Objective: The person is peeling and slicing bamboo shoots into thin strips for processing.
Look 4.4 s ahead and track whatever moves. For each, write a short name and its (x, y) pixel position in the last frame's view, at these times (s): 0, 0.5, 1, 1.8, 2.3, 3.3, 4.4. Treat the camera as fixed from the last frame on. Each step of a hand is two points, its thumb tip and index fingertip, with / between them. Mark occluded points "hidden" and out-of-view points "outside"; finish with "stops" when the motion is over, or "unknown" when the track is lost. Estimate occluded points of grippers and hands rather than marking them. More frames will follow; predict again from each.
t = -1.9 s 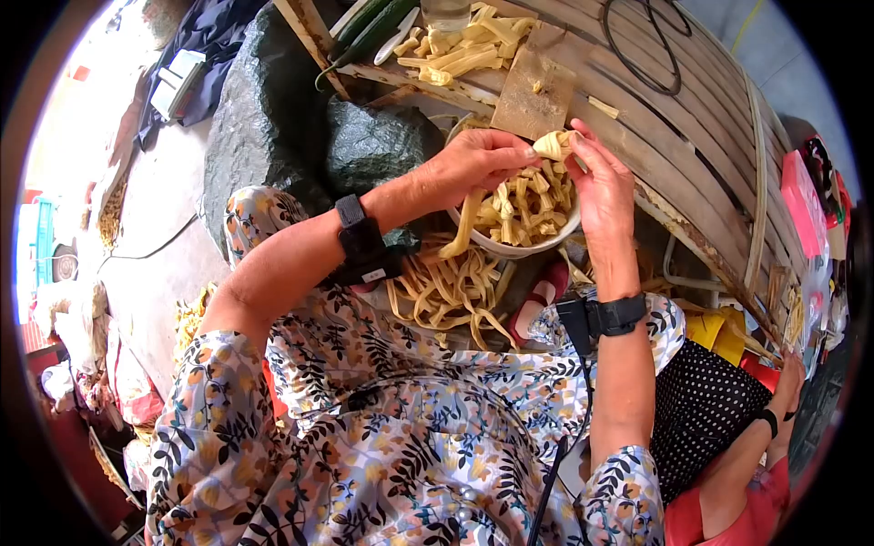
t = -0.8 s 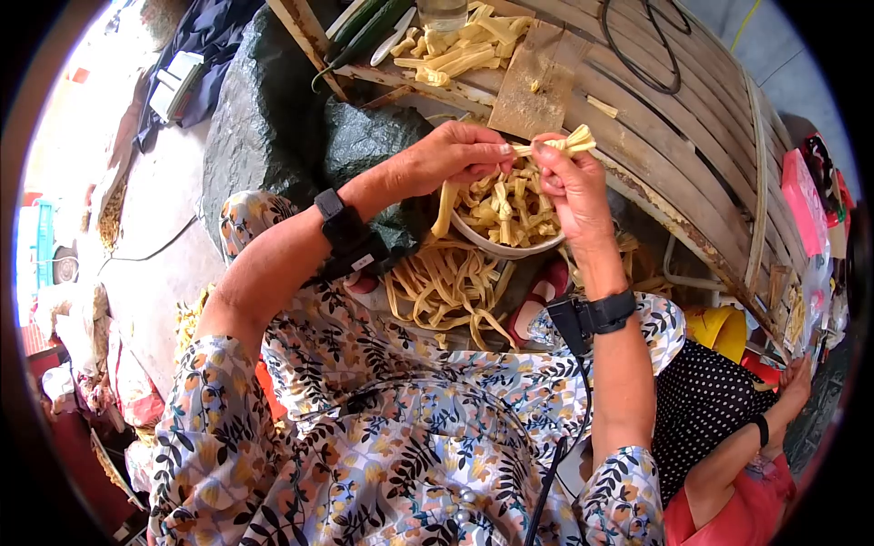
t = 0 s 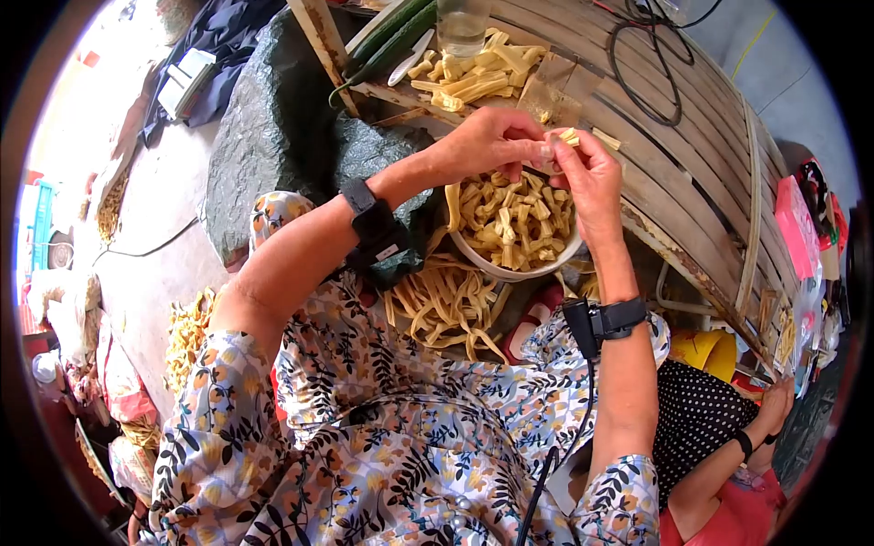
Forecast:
long pale yellow strip: (462, 177) (495, 187) (486, 191) (465, 147) (472, 133) (485, 171) (521, 224)
left hand: (546, 150)/(543, 150) (557, 158)/(563, 170) (563, 147)/(562, 166) (532, 116)/(533, 128) (538, 82)/(532, 86) (530, 134)/(539, 133) (531, 181)/(528, 188)
right hand: (557, 137)/(548, 137) (568, 136)/(553, 139) (575, 133)/(559, 135) (603, 120)/(599, 118) (599, 99)/(596, 99) (596, 165)/(590, 155) (549, 254)/(526, 247)

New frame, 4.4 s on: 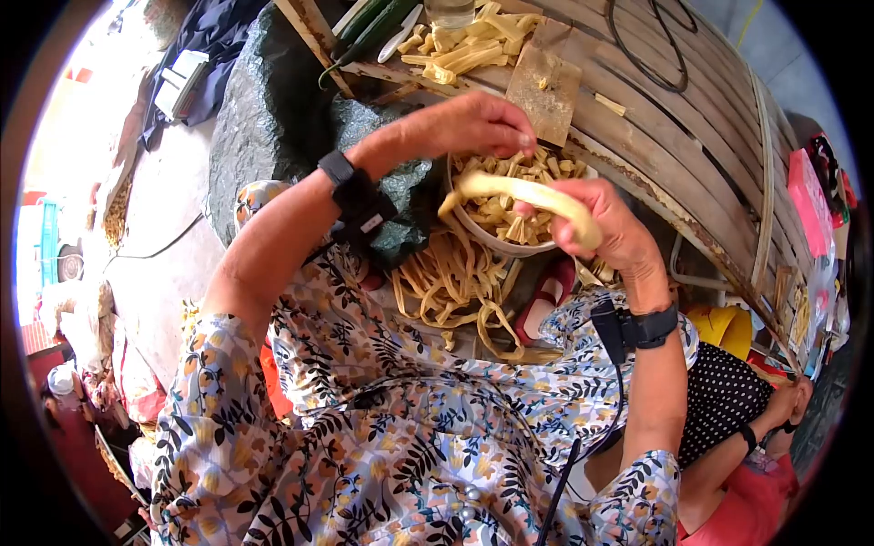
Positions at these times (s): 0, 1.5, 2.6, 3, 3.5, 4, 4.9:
long pale yellow strip: (519, 190) (498, 178) (471, 132) (470, 103) (458, 117) (467, 190) (476, 187)
left hand: (529, 145)/(527, 155) (553, 149)/(542, 135) (524, 101)/(520, 121) (535, 43)/(526, 48) (527, 71)/(525, 73) (546, 173)/(543, 157) (539, 116)/(544, 121)
right hand: (551, 220)/(527, 215) (546, 154)/(548, 143) (582, 95)/(576, 96) (596, 53)/(590, 61) (571, 104)/(571, 99) (558, 149)/(555, 154) (550, 136)/(561, 124)

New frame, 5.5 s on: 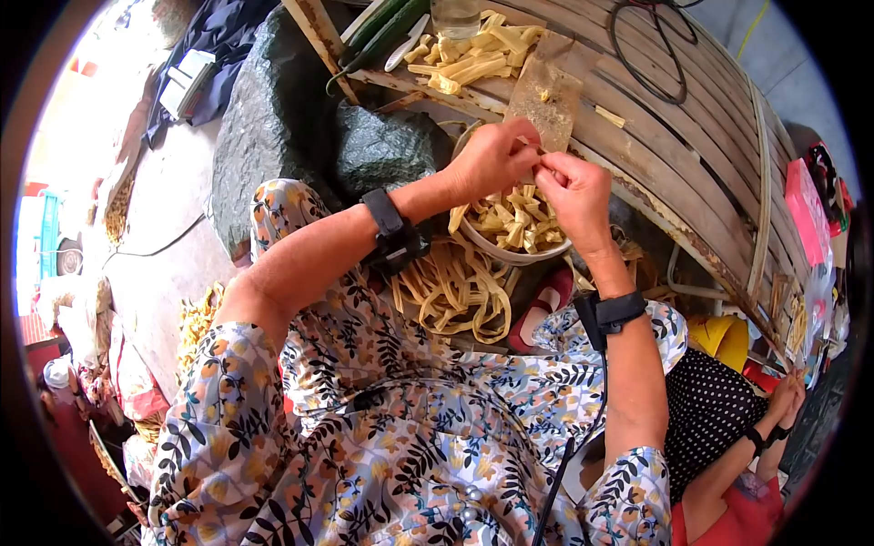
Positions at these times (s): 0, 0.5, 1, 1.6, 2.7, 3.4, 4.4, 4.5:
long pale yellow strip: (462, 209) (488, 204) (477, 201) (500, 205) (452, 118) (445, 125) (491, 200) (507, 211)
left hand: (533, 151)/(532, 145) (548, 152)/(551, 176) (538, 162)/(540, 184) (559, 161)/(559, 180) (526, 60)/(517, 73) (511, 65)/(513, 72) (535, 167)/(542, 192) (537, 169)/(561, 195)
right hand: (538, 170)/(542, 167) (607, 133)/(603, 138) (578, 142)/(568, 143) (575, 132)/(562, 138) (602, 75)/(599, 75) (585, 95)/(586, 97) (556, 154)/(535, 143) (532, 167)/(528, 147)

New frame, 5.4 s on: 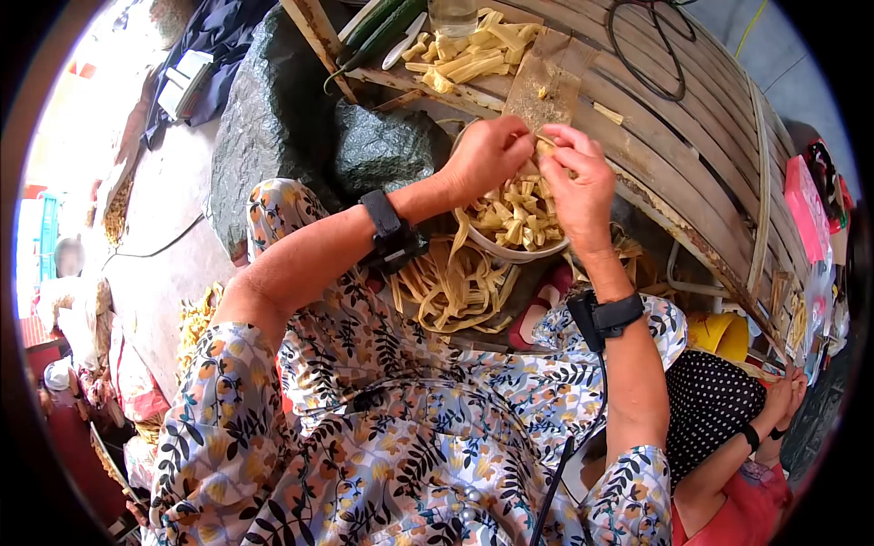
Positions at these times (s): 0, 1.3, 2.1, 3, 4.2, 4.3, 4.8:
long pale yellow strip: (463, 221) (457, 188) (471, 110) (502, 179) (454, 213) (444, 225) (466, 205)
left hand: (533, 142)/(529, 133) (519, 136)/(515, 159) (536, 52)/(533, 61) (554, 184)/(562, 165) (544, 150)/(533, 152) (545, 159)/(531, 145) (543, 146)/(550, 166)
right hand: (545, 158)/(544, 154) (562, 133)/(555, 134) (602, 62)/(597, 67) (551, 146)/(549, 154) (531, 159)/(529, 160) (535, 164)/(533, 159) (604, 132)/(598, 125)

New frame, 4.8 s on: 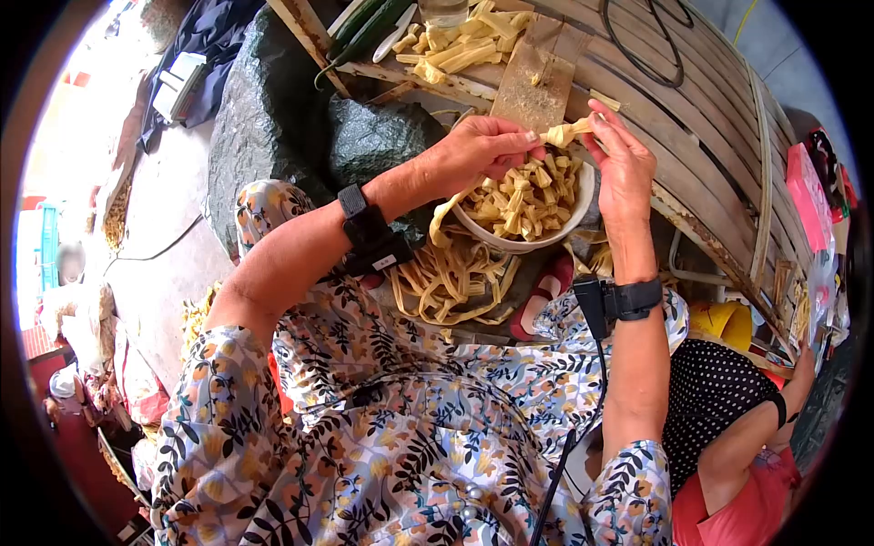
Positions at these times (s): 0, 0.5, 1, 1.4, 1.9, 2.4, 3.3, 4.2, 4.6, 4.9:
long pale yellow strip: (459, 197) (452, 189) (442, 109) (449, 110) (432, 155) (458, 185) (494, 210) (480, 191) (473, 194) (472, 189)
left hand: (536, 134)/(544, 154) (523, 138)/(525, 163) (510, 48)/(508, 65) (513, 44)/(507, 52) (505, 107)/(505, 118) (505, 155)/(509, 148) (537, 160)/(553, 178) (535, 135)/(541, 156) (518, 138)/(515, 157) (518, 134)/(514, 154)
right hand: (598, 118)/(593, 111) (548, 138)/(543, 131) (593, 58)/(589, 63) (580, 56)/(577, 63) (556, 138)/(570, 127) (555, 159)/(552, 165) (521, 160)/(527, 128) (591, 119)/(588, 113) (558, 139)/(547, 128) (556, 131)/(553, 129)

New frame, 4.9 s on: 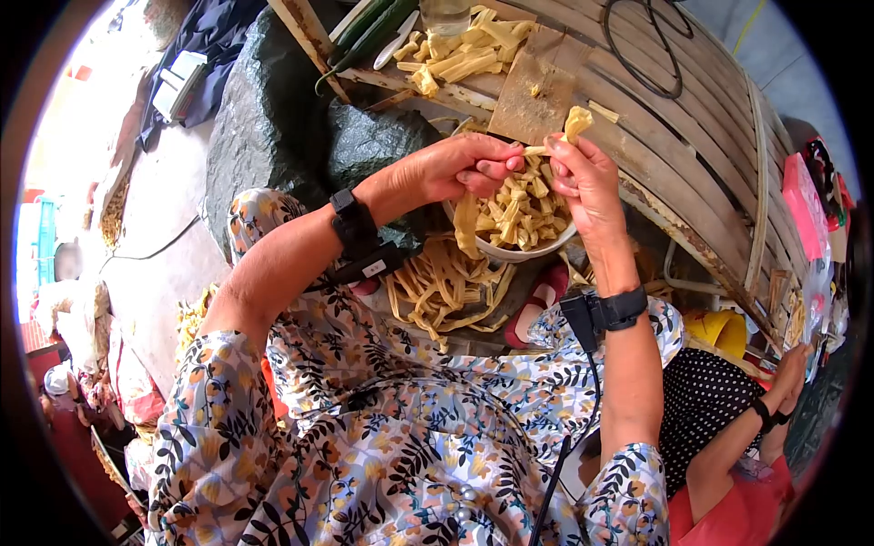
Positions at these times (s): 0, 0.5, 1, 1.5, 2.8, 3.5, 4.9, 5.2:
long pale yellow strip: (470, 199) (456, 118) (460, 117) (486, 154) (514, 153) (505, 163) (491, 193) (501, 178)
left hand: (517, 146)/(513, 165) (532, 61)/(525, 72) (535, 55)/(529, 62) (514, 107)/(533, 116) (533, 145)/(539, 169) (526, 131)/(524, 142) (546, 154)/(543, 184) (542, 136)/(549, 169)
right hand: (554, 143)/(551, 141) (589, 63)/(582, 78) (581, 61)/(576, 72) (563, 153)/(561, 152) (566, 163)/(525, 142) (524, 158)/(526, 153) (563, 137)/(556, 136) (576, 131)/(570, 130)

